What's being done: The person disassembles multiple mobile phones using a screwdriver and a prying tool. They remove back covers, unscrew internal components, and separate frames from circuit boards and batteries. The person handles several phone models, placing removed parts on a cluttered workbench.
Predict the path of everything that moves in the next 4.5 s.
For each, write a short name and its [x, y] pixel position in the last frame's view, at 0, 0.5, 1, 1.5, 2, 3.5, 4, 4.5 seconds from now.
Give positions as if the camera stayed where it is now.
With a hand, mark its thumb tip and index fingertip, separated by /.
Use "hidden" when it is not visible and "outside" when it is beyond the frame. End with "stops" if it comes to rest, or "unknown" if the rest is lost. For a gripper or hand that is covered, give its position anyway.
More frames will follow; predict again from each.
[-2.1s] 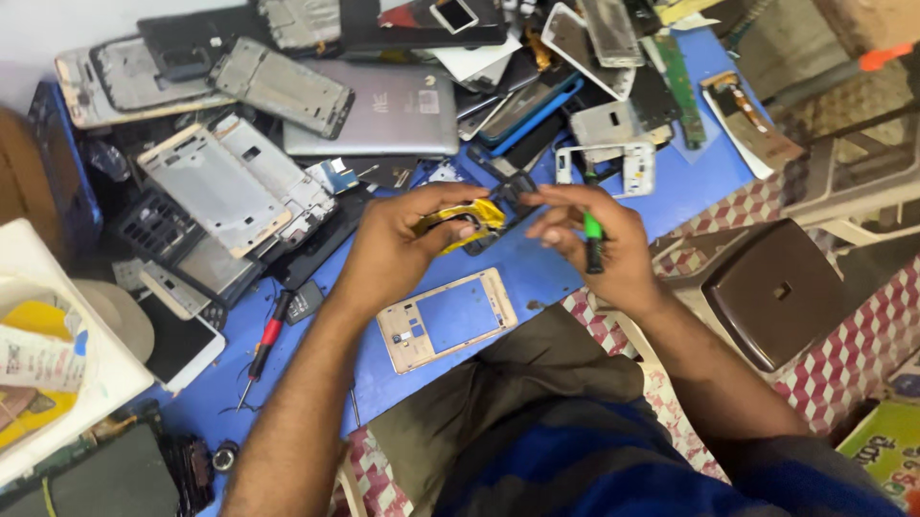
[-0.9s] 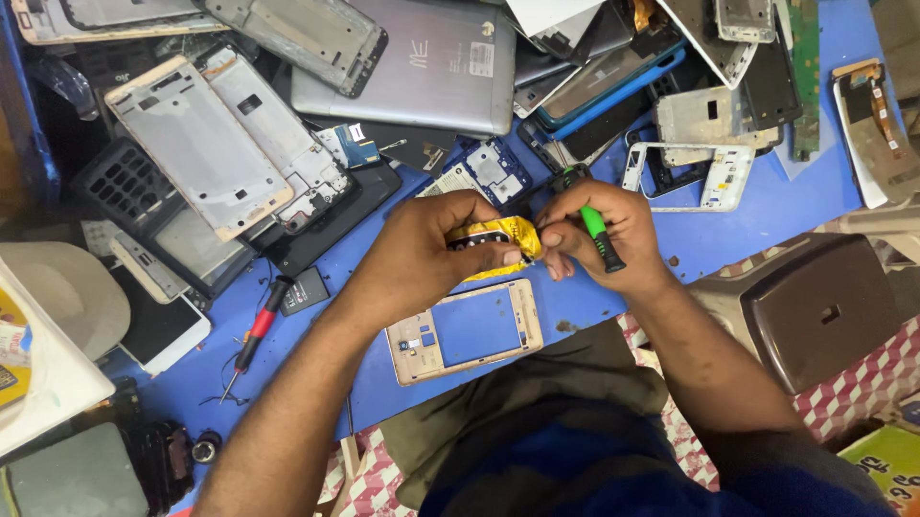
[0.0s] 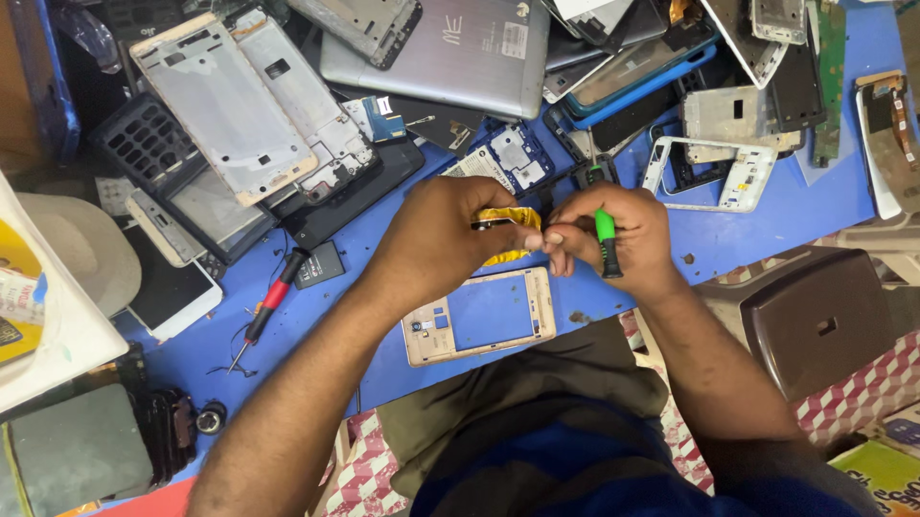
yellow foil packet: [507, 234] [508, 233] [498, 226] [446, 187] [187, 436] [218, 389] stops
green-handled screwdriver: [605, 234] [624, 228] [634, 225] [610, 223] [608, 248] [648, 238] [710, 92] [521, 84]
left hand: [536, 240]/[515, 224] [528, 250]/[515, 228] [513, 208]/[512, 204] [458, 184]/[435, 178] [184, 426]/[145, 435] [518, 177]/[487, 181] [461, 148]/[433, 160] [459, 142]/[436, 145]
right hand: [554, 233]/[561, 228] [582, 210]/[575, 204] [597, 196]/[591, 178] [583, 195]/[579, 177] [584, 216]/[579, 195] [629, 204]/[617, 183] [651, 50]/[657, 31] [474, 145]/[467, 88]

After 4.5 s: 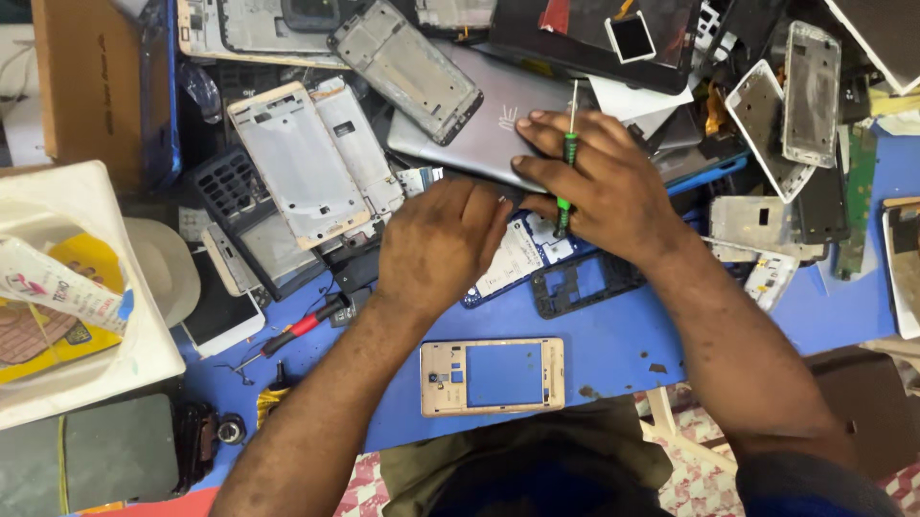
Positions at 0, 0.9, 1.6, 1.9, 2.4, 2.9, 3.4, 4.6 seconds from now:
green-handled screwdriver: [568, 161] [659, 113] [754, 97] [788, 102] [784, 100] [695, 112] [686, 115] [649, 163]
black tablet cover with red sheet: [592, 36] [592, 36] [639, 5] outside outside [612, 22] [602, 32] [602, 32]
small white-edged LCD screen: [630, 37] [630, 37] hidden hidden hidden [660, 64] stops
grey display panel with black end: hidden hidden [644, 32] [644, 32] [644, 32] hidden hidden [591, 161]
left hand: [507, 206]/[487, 207] [503, 217]/[490, 181] [503, 216]/[492, 179] [505, 216]/[492, 178] [504, 219]/[491, 180] [505, 217]/[496, 176] [513, 235]/[493, 178] [513, 236]/[492, 178]
right hand: [521, 209]/[520, 161] [618, 111]/[628, 72] [728, 55]/[722, 61] [773, 37]/[780, 28] [760, 46]/[771, 37] [646, 113]/[662, 91] [625, 177]/[641, 110] [606, 237]/[596, 168]

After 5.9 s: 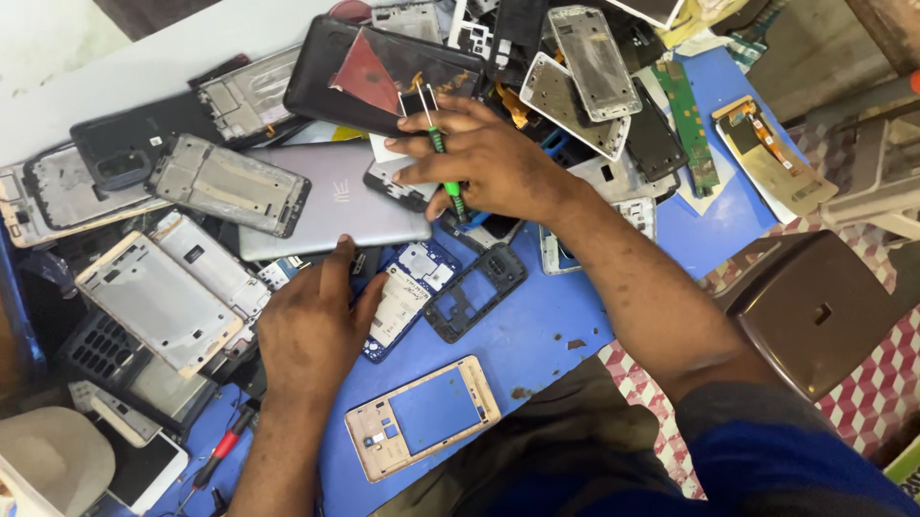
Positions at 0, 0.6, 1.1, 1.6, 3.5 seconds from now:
green-handled screwdriver: [444, 165] [431, 167] [493, 118] [550, 73] [560, 56]
grey display panel with black end: [398, 178] [372, 161] [379, 163] stops
white-rimmed phone shell: [571, 106] [571, 106] [571, 106] [551, 120] [633, 56]
right hand: [433, 217]/[404, 180] [405, 196]/[385, 176] unknown

